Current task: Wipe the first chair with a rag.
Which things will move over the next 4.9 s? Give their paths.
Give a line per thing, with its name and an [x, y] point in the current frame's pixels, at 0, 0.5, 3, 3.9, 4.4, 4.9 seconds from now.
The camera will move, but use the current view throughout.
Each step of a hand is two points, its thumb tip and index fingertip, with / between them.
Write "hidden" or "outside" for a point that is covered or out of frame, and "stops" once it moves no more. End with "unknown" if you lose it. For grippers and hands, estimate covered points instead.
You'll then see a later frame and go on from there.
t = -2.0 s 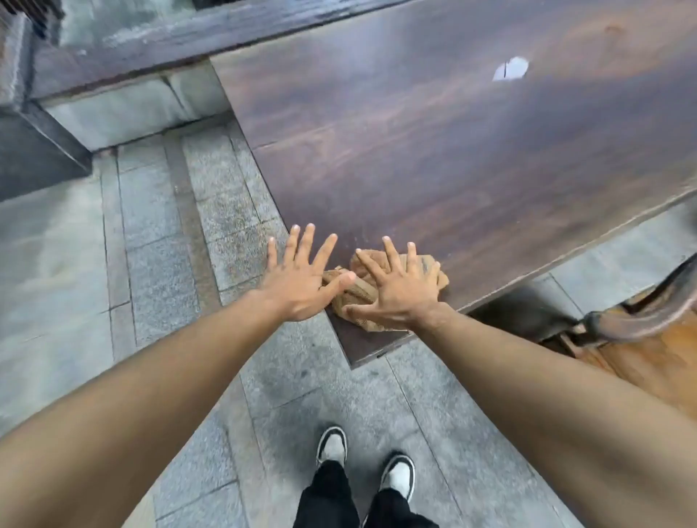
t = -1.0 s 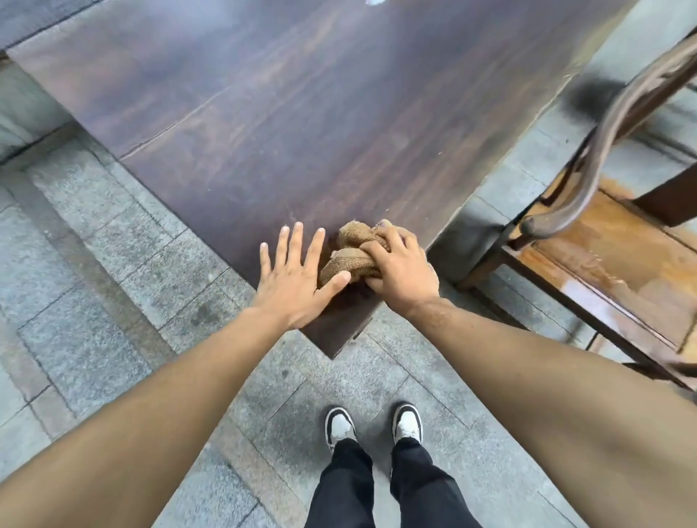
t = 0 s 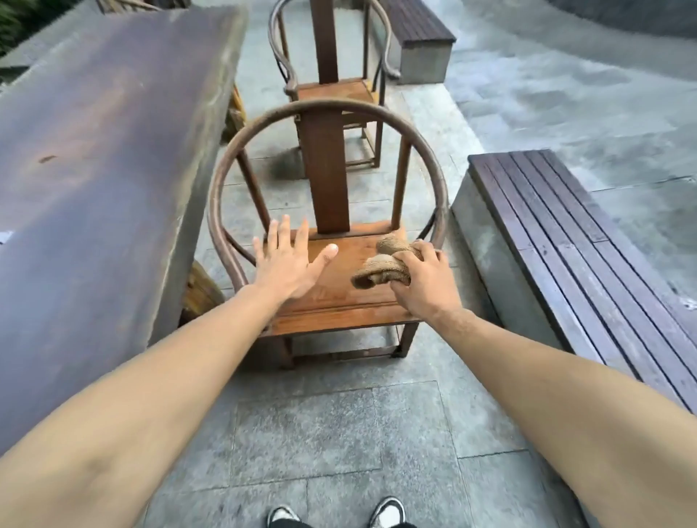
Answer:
tan cloth rag: [390, 263] [266, 269] [286, 104] [408, 129] [441, 229] [453, 296]
left hand: [332, 246]/[304, 219] [239, 235]/[228, 222] [289, 68]/[289, 82] [358, 118]/[361, 105] [431, 192]/[440, 190] [428, 254]/[436, 257]
right hand: [391, 285]/[396, 260] [268, 285]/[267, 266] [270, 124]/[275, 105] [402, 142]/[422, 129] [422, 234]/[448, 239] [455, 286]/[458, 295]

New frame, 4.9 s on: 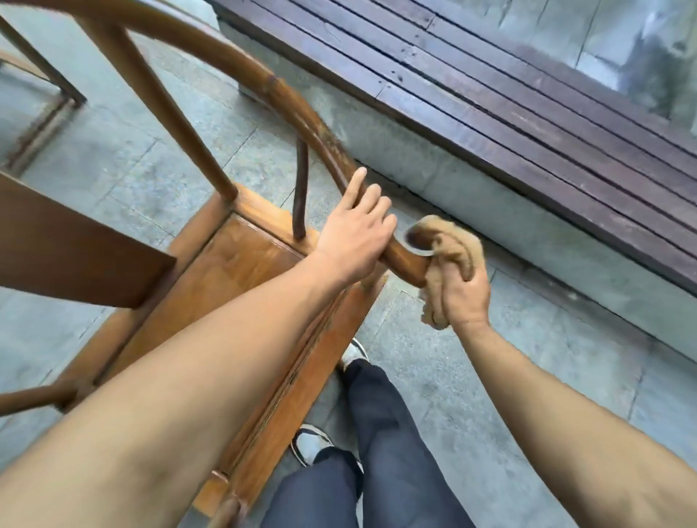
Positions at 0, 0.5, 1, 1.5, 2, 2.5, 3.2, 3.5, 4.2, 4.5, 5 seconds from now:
tan cloth rag: [446, 261] [305, 340] [182, 218] [188, 218] [204, 252] [121, 351] [88, 354] [107, 420] [190, 425] [173, 471] [172, 432]
left hand: [371, 237]/[377, 225] [256, 333]/[241, 287] [192, 292]/[173, 273] [159, 309]/[149, 302] [131, 355]/[119, 349] [114, 399]/[84, 400] [149, 409]/[115, 417] [207, 440]/[179, 448] [268, 464]/[238, 473] [286, 480]/[262, 483] [217, 443]/[207, 443]
right hand: [443, 248]/[444, 250] [310, 300]/[307, 321] [185, 237]/[180, 215] [174, 228]/[188, 220] [196, 278]/[202, 268] [143, 378]/[135, 368] [108, 390]/[111, 375] [144, 424]/[126, 422] [218, 453]/[195, 446] outside/[183, 519] [196, 408]/[177, 420]

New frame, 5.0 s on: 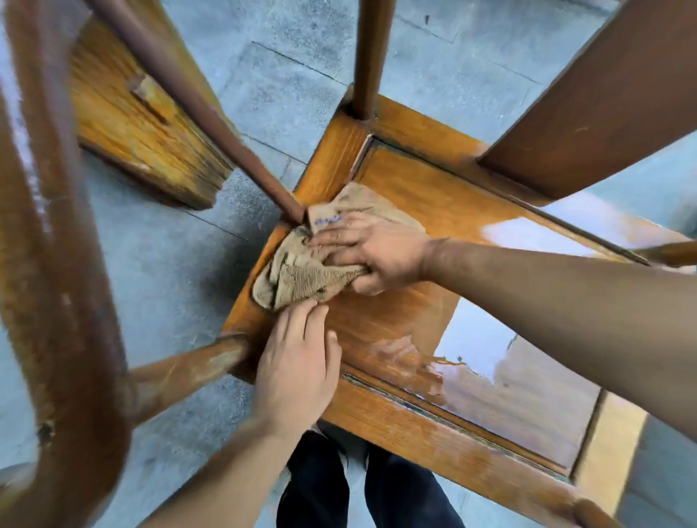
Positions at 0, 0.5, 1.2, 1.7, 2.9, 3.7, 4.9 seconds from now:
tan cloth rag: [327, 248] [538, 227] [694, 303] [590, 345] [583, 254] [513, 283] [316, 329]
left hand: [331, 326]/[323, 304] [489, 223]/[493, 207] [583, 278]/[614, 267] [589, 292]/[618, 282] [449, 212]/[470, 195] [376, 265]/[382, 231] [275, 411]/[265, 364]
right hand: [359, 273]/[340, 250] [514, 255]/[525, 234] [631, 303]/[651, 309] [555, 371]/[569, 368] [536, 250]/[555, 241] [465, 276]/[490, 269] [281, 371]/[292, 334]

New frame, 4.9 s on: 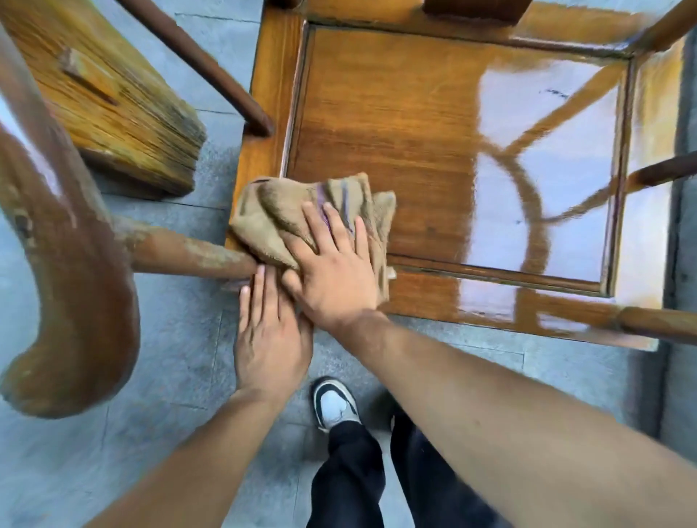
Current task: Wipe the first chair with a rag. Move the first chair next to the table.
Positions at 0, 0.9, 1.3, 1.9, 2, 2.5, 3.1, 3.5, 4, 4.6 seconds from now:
tan cloth rag: [314, 226] [456, 260] [324, 273] [613, 431] outside hidden hidden hidden hidden hidden
left hand: [299, 312]/[276, 275] [341, 333]/[353, 274] [243, 382]/[239, 339] [454, 431]/[456, 362] [543, 474]/[540, 381] unknown
right hand: [292, 272]/[293, 240] [396, 301]/[409, 269] [326, 337]/[311, 307] [635, 507]/[617, 445] outside unknown

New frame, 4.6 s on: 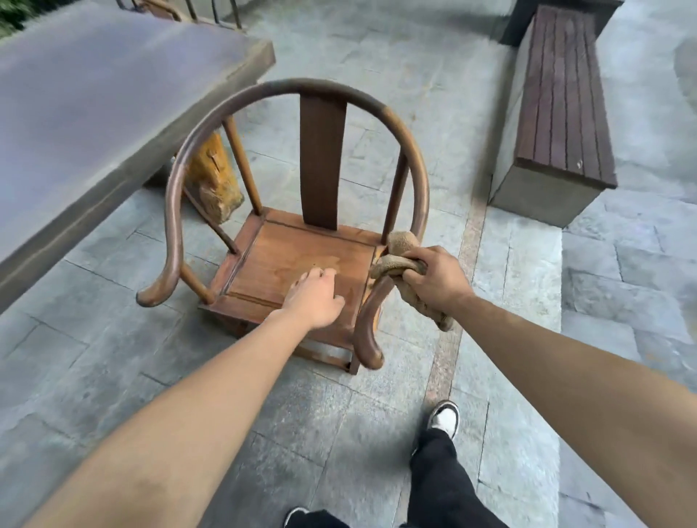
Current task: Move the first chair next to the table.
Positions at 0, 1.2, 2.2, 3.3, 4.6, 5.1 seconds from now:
tan cloth rag: [405, 270] [320, 39] [197, 119] [166, 280] [302, 84] [383, 114]
left hand: [339, 298]/[332, 275] [298, 68]/[283, 90] [246, 144]/[253, 174] [165, 218]/[167, 239] [353, 95]/[345, 104] [405, 135]/[397, 149]
right hand: [406, 275]/[399, 262] [321, 36]/[310, 36] [202, 114]/[188, 125] [177, 269]/[181, 282] [297, 79]/[298, 90] [393, 107]/[383, 125]

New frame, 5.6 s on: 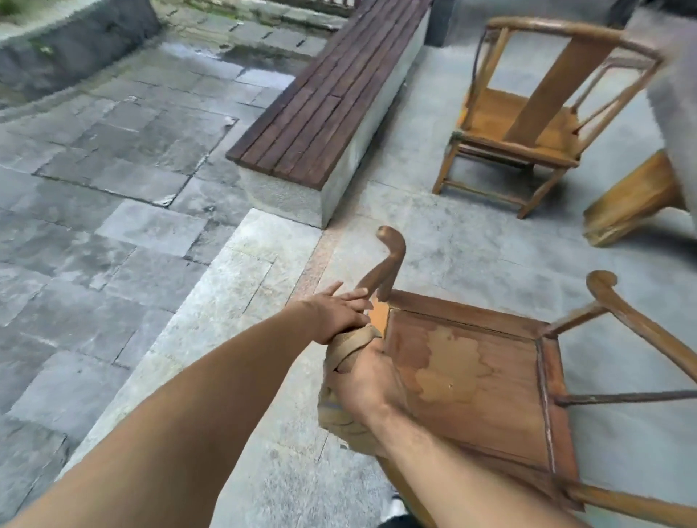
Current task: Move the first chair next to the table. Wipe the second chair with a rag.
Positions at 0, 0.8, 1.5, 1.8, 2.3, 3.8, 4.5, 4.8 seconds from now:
tan cloth rag: [348, 376] [391, 244] [431, 223] [457, 227] [486, 250] [537, 487] [533, 474] [495, 447]
left hand: [332, 331]/[368, 321] [383, 237]/[398, 237] [425, 194]/[426, 203] [467, 199]/[468, 207] [511, 234]/[511, 244] [525, 430]/[549, 456] stops
right hand: [338, 366]/[366, 347] [382, 241]/[411, 230] [431, 214]/[444, 223] [459, 220]/[471, 231] [501, 252]/[501, 269] [553, 469]/[561, 508] [531, 443]/[540, 484] [488, 420]/[504, 457]

